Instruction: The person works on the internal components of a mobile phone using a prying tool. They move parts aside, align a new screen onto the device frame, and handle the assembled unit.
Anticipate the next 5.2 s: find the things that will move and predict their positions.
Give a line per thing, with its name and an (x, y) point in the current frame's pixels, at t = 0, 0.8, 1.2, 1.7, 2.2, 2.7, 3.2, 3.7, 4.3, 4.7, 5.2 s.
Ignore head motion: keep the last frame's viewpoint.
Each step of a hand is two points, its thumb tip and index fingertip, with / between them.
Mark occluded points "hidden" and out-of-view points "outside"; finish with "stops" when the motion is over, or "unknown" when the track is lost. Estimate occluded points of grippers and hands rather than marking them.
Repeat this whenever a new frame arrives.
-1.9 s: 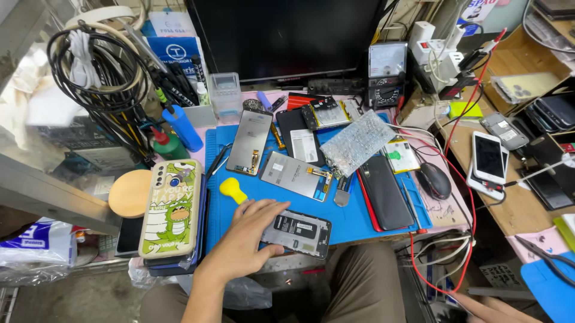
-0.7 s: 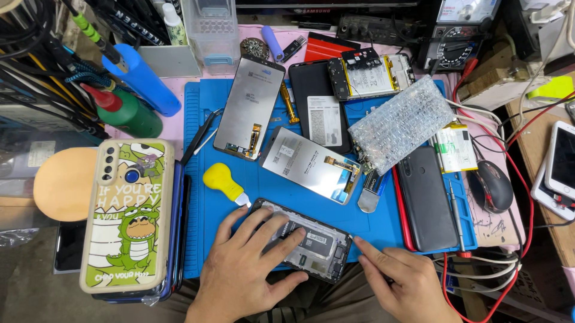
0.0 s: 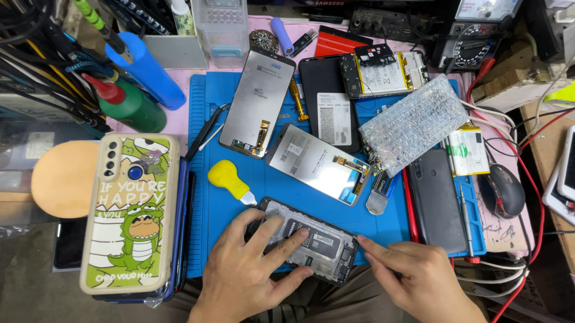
thin metal prying tool: (356, 237) (339, 227) (347, 232) hidden hidden hidden hidden hidden hidden hidden hidden
right hand: (368, 257)/(356, 235) (359, 253)/(345, 230) (357, 247)/(344, 227) (338, 242)/(325, 223) (331, 235)/(318, 217) (333, 236)/(319, 215) (321, 237)/(308, 219) (316, 231)/(306, 212) (300, 222)/(291, 204) (291, 217)/(278, 203) (290, 216)/(276, 200)

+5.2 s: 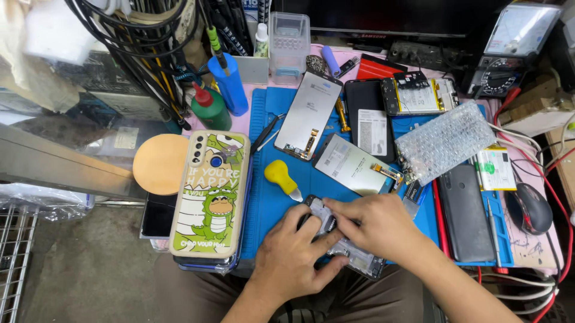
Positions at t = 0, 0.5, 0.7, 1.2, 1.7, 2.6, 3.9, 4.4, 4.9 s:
opened phone frame with exposed battery: (340, 237) (343, 237) (343, 238) (352, 249) (352, 249) (344, 237) (343, 260) (346, 257) (347, 255)
thin metal prying tool: hidden hidden hidden (438, 272) (416, 256) (386, 235) (380, 241) (385, 243) (382, 239)
left hand: (344, 261)/(339, 232) (346, 260)/(342, 231) (346, 262)/(346, 231) (345, 242)/(352, 213) (324, 316)/(316, 315) (352, 274)/(362, 266) (365, 285)/(333, 224) (362, 280)/(334, 220) (360, 279)/(333, 222)
right hand: (333, 211)/(320, 197) (330, 212)/(313, 197) (346, 199)/(338, 181) (389, 227)/(368, 223) (375, 305)/(352, 296) (382, 244)/(388, 248) (383, 259)/(382, 241) (388, 262)/(388, 242) (386, 257)/(385, 239)

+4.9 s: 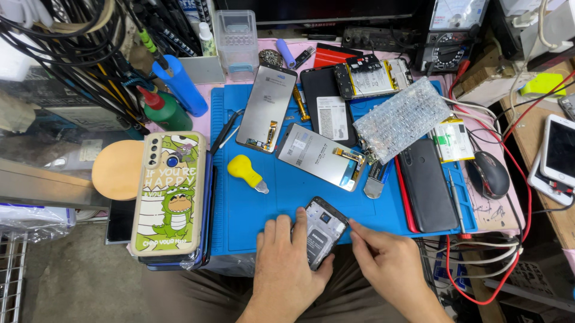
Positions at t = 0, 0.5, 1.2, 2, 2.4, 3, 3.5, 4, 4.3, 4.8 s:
opened phone frame with exposed battery: (314, 240) (313, 237) (312, 235) (311, 239) (310, 239) (312, 237) (307, 248) (302, 244) (296, 238) (295, 236)
thin metal prying tool: (349, 221) hidden hidden hidden hidden hidden hidden hidden hidden (334, 284)
left hand: (329, 261)/(298, 210) (328, 258)/(298, 208) (327, 255)/(298, 205) (328, 259)/(298, 211) (327, 259)/(298, 207) (327, 258)/(299, 207) (317, 276)/(314, 216) (305, 277)/(317, 216) (295, 266)/(317, 211) (320, 294)/(322, 283)
right hand: (354, 238)/(353, 221) (351, 233)/(350, 219) (345, 224)/(342, 210) (336, 223)/(331, 208) (330, 212)/(326, 196) (330, 211)/(324, 197) (345, 224)/(339, 203) (350, 231)/(335, 214) (372, 228)/(364, 210) (342, 293)/(333, 290)

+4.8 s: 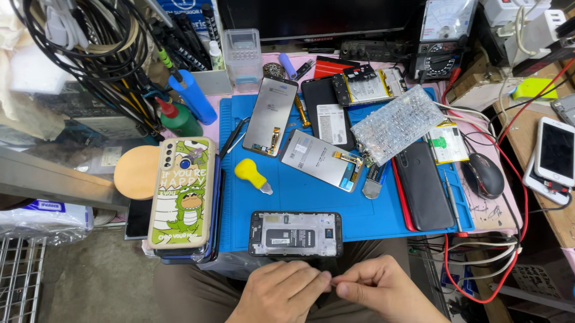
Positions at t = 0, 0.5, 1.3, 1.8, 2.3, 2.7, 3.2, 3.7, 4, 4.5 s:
opened phone frame with exposed battery: (296, 234) (294, 237) (288, 226) stops
thin metal prying tool: (334, 283) (344, 222) hidden hidden hidden hidden hidden hidden hidden hidden
left hand: (319, 288)/(320, 276) (286, 269)/(302, 247) (303, 253)/(309, 225) (300, 251)/(307, 226) (299, 248)/(308, 225) (297, 248)/(305, 229) stops
right hand: (342, 290)/(334, 289) (347, 231)/(344, 215) (343, 232)/(339, 217) (339, 232)/(329, 216) (336, 227)/(325, 212) (305, 218)/(298, 208) (303, 219)/(293, 205) (290, 213)/(281, 204) (284, 209)/(277, 201) (283, 210)/(276, 199)

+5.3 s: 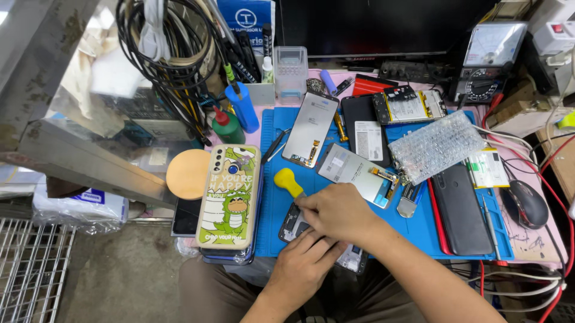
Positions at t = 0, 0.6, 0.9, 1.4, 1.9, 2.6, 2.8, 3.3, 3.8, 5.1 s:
opened phone frame with exposed battery: (323, 239) (319, 236) (322, 230) (301, 229) (319, 252) (318, 252) (316, 251) (315, 236) (315, 222) (313, 221)
thin metal prying tool: hidden hidden hidden hidden (361, 236) (355, 229) (362, 238) (381, 263) (400, 288) outside
left hand: (331, 258)/(343, 242) (326, 260)/(343, 238) (320, 280)/(322, 266) (321, 237)/(325, 228) (305, 267)/(316, 261) (336, 288)/(288, 233) (335, 288)/(291, 227) unknown
right hand: (308, 210)/(303, 207) (401, 219)/(395, 202) (563, 265)/outside outside (367, 247)/(360, 226) (359, 237)/(352, 221) (358, 237)/(351, 222) (360, 257)/(353, 243) (391, 297)/(387, 298) (401, 314)/outside

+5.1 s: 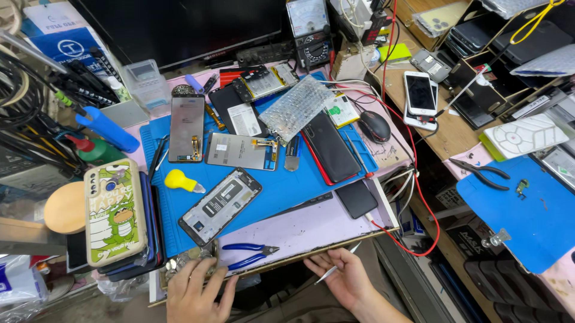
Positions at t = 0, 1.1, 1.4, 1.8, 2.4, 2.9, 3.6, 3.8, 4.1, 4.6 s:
thin metal prying tool: (337, 265) (341, 215) (343, 212) (347, 202) (366, 224) (376, 248) (391, 241) (395, 238) stops
desk drawer with pale lilac lining: (287, 235) (281, 241) (261, 246) (269, 244) (274, 241) (270, 236) stops
black smartphone with working screen: (357, 198) (353, 198) (350, 199) (355, 196) (359, 216) (354, 237) (362, 227) (357, 223) (350, 225) (346, 226)
left hand: (233, 279)/(224, 268) (229, 288)/(226, 279) (227, 288)/(223, 280) (229, 289)/(226, 278) (229, 289)/(225, 279) (333, 249)/(318, 214) (337, 211)/(337, 192) (328, 210)/(330, 183) (320, 209)/(323, 183) (318, 210)/(322, 184)
right hand: (333, 255)/(347, 269) (345, 216)/(363, 204) (337, 218)/(360, 202) (339, 216)/(370, 190) (364, 248)/(379, 201) (369, 250)/(370, 229) (378, 239)/(385, 206) (373, 234)/(378, 206) (367, 235)/(371, 209) (363, 237)/(367, 212)

